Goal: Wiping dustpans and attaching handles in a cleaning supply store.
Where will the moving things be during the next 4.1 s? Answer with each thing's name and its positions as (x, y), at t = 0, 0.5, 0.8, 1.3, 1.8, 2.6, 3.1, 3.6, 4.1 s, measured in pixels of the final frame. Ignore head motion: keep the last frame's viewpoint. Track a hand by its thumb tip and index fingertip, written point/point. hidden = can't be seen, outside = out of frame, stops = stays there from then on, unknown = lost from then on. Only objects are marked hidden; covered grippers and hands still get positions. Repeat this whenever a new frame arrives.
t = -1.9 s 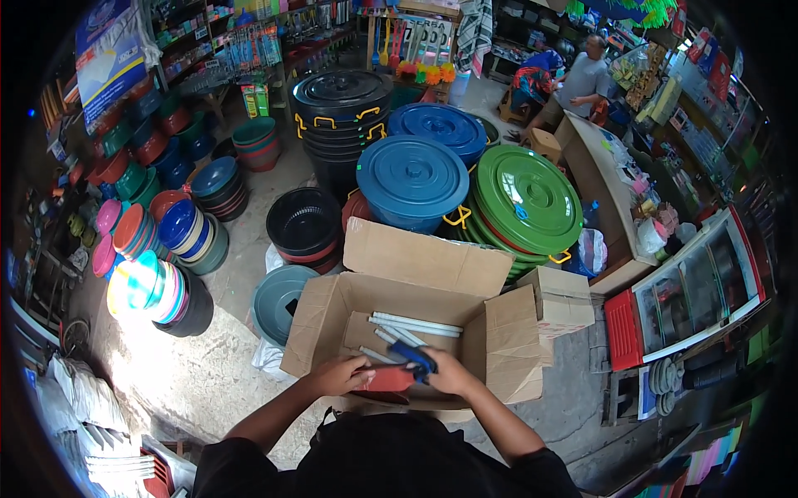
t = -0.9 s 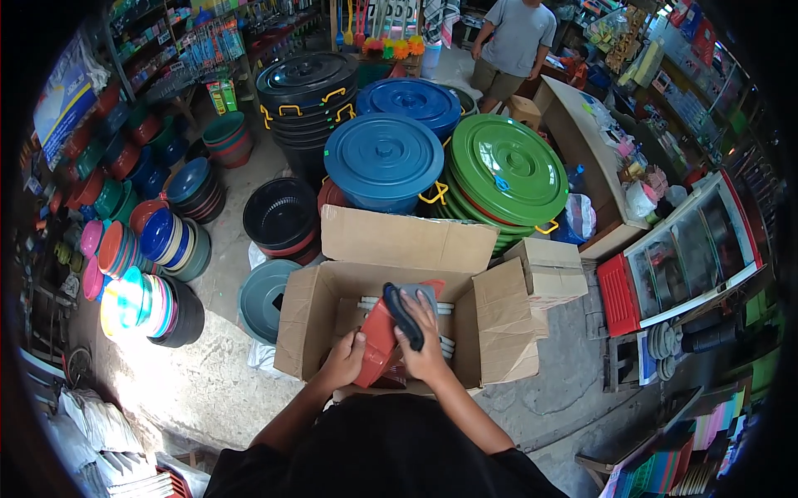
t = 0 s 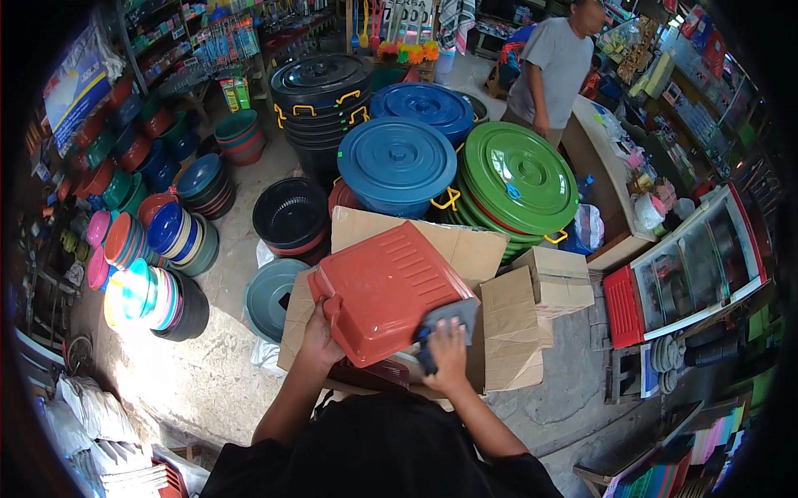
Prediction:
red plastic dustpan: (388, 293) (376, 292) (371, 296) (389, 314) (395, 329) (397, 357) (390, 345) (382, 361) (369, 373)
grey and blue wiping cloth: (446, 329) (444, 318) (479, 313) (441, 297) (425, 303) (441, 346) (427, 363) (442, 376) (441, 383)
left hand: (323, 293)/(349, 286) (317, 297)/(341, 298) (314, 301)/(335, 300) (335, 315)/(354, 311) (347, 321)/(366, 322) (374, 361)/(366, 343) (361, 333)/(353, 337) (370, 367)/(352, 353) (361, 392)/(333, 379)
right hand: (420, 364)/(428, 328) (419, 331)/(431, 296) (475, 319)/(482, 307) (412, 316)/(432, 277) (393, 338)/(401, 290) (431, 356)/(430, 342) (418, 377)/(412, 355) (447, 383)/(443, 369) (434, 377)/(440, 373)

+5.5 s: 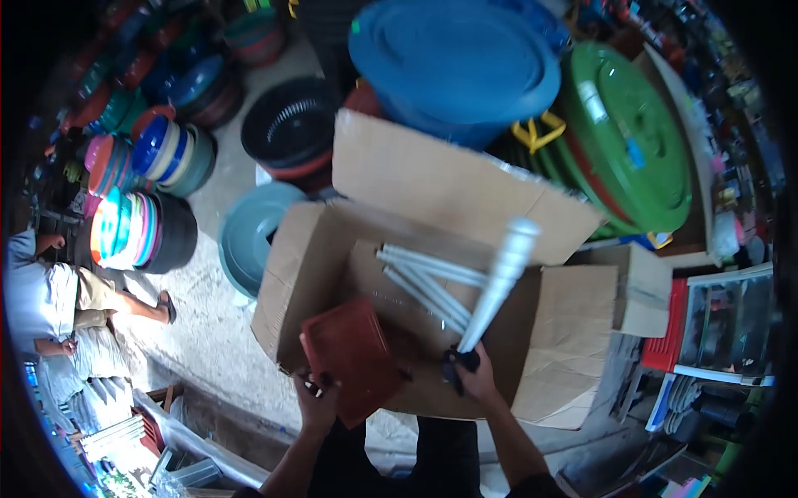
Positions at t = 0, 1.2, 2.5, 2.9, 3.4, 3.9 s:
red plastic dustpan: (350, 359) (450, 349) (347, 221) (385, 201) (449, 225) (307, 176)
grey and blue wiping cloth: (459, 366) (546, 481) (573, 440) (591, 400) (444, 352) (548, 387)
white plastic dustpan handle: (496, 286) (660, 458) (587, 340) (551, 383) (548, 420) (524, 358)
left hand: (337, 384)/(313, 372) (416, 383)/(400, 344) (352, 302)/(332, 264) (366, 311)/(376, 277) (405, 366)/(416, 358) (310, 265)/(297, 230)
right hand: (452, 360)/(459, 345) (589, 482)/(630, 422) (603, 431)/(608, 396) (544, 454)/(618, 357) (442, 378)/(464, 347) (537, 414)/(560, 380)

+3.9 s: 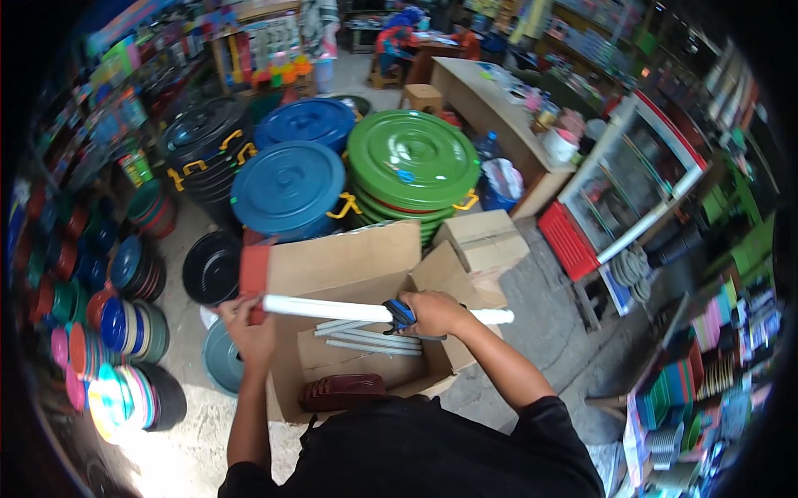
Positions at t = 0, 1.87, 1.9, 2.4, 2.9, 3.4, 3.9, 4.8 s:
red plastic dustpan: (254, 279) (333, 337) (341, 332) (284, 303) (299, 301) (270, 314) (264, 340) (217, 363)
grey and blue wiping cloth: (400, 315) (432, 264) (423, 272) (506, 303) (349, 317) (400, 326) (476, 283) (333, 302)
white plastic dustpan handle: (384, 312) (394, 230) (403, 232) (412, 318) (410, 326) (372, 323) (370, 318) (282, 336)
left hand: (268, 310)/(259, 298) (312, 338)/(290, 323) (317, 336)/(293, 321) (299, 329)/(272, 307) (314, 338)/(304, 317) (288, 345)/(278, 327) (285, 364)/(271, 350) (231, 381)/(216, 376)
right hand: (406, 330)/(405, 309) (448, 260)/(443, 254) (431, 267)/(431, 260) (521, 294)/(516, 289) (367, 329)/(347, 292) (421, 339)/(401, 320) (479, 269)/(477, 267) (331, 286)/(326, 285)

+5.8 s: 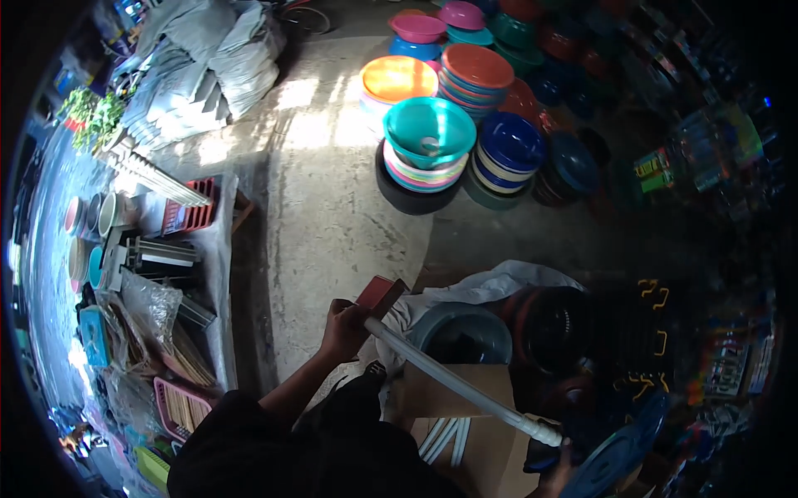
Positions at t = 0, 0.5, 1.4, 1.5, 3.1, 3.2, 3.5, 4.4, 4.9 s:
red plastic dustpan: (379, 300) (297, 267) (266, 163) (258, 170) (168, 202) (168, 202) (155, 195) (185, 217) (185, 224)
grey and blue wiping cloth: (545, 451) (491, 366) (365, 18) (340, 1) (81, 99) (79, 103) (87, 129) (118, 187) (97, 181)
white plastic dustpan handle: (460, 386) (375, 320) (311, 82) (296, 72) (117, 149) (117, 152) (112, 153) (149, 191) (146, 195)
left hand: (372, 328)/(367, 315) (270, 286)/(260, 281) (240, 119)/(237, 118) (231, 120)/(226, 122) (144, 172)/(150, 187) (143, 169)/(148, 185) (122, 151)/(118, 163) (143, 165)/(128, 181) (138, 158)/(126, 169)
right hand: (571, 443)/(570, 432) (499, 352)/(507, 343) (363, 12)/(365, 9) outside (82, 98)/(79, 105) (81, 102)/(78, 110) (91, 129)/(82, 137) (120, 183)/(113, 195) (104, 173)/(96, 186)

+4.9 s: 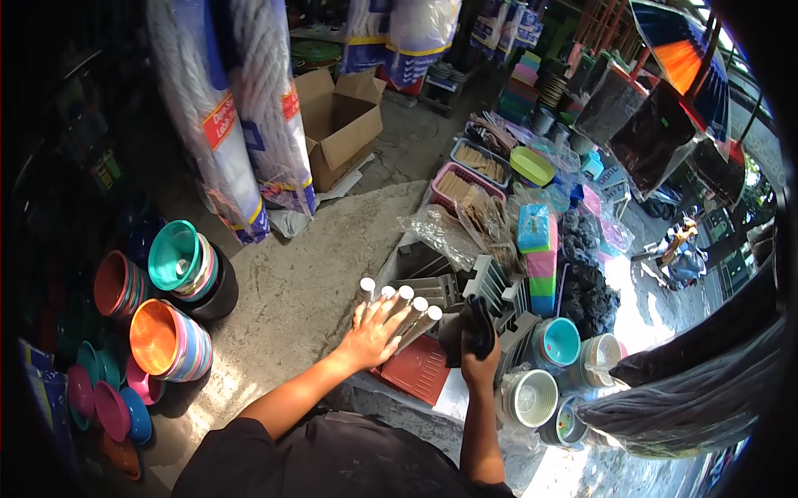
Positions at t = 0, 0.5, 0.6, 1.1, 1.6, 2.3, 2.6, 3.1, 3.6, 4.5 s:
grey and blue wiping cloth: (478, 326) (340, 374) (321, 364) (251, 274) (332, 304) (335, 235) (356, 204) (395, 234) (440, 190) (380, 117)
left hand: (398, 342)/(407, 311) (286, 359)/(278, 339) (267, 350)/(258, 331) (213, 269)/(208, 255) (228, 259)/(230, 248) (225, 236)/(224, 239) (255, 212)/(254, 215) (332, 138)/(333, 140) (313, 176)/(309, 179) (342, 177)/(337, 182)
right hand: (466, 338)/(477, 315) (353, 376)/(345, 363) (336, 363)/(327, 352) (255, 271)/(251, 262) (333, 302)/(338, 300) (339, 234)/(343, 233) (358, 204)/(364, 204) (389, 233)/(391, 239) (437, 192)/(439, 196) (382, 117)/(380, 117)

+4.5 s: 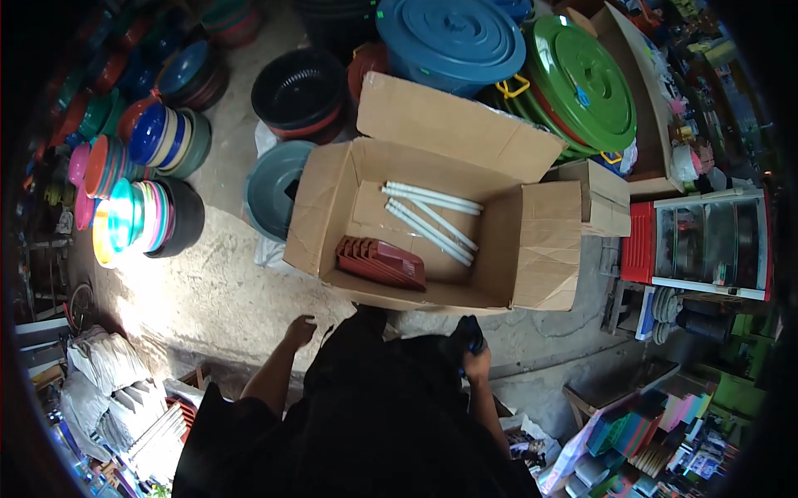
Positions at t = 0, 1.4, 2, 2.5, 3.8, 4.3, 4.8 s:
grey and blue wiping cloth: (466, 339) (404, 282) (414, 270) (421, 290) (492, 202) (436, 230) (471, 261)
red plastic dustpan: (387, 260) (391, 262) (390, 254) (399, 259) (486, 242) (478, 219) (473, 219)
left hand: (315, 326)/(312, 318) (383, 320)/(371, 303) (377, 318)/(365, 301) (366, 257)/(373, 259) (441, 246)/(434, 224) (410, 224)/(410, 208) (415, 227)/(414, 210)
right hand: (465, 344)/(471, 336) (404, 279)/(402, 276) (416, 272)/(420, 262) (429, 301)/(425, 278) (470, 205)/(486, 190) (420, 261)/(420, 227) (474, 295)/(466, 262)

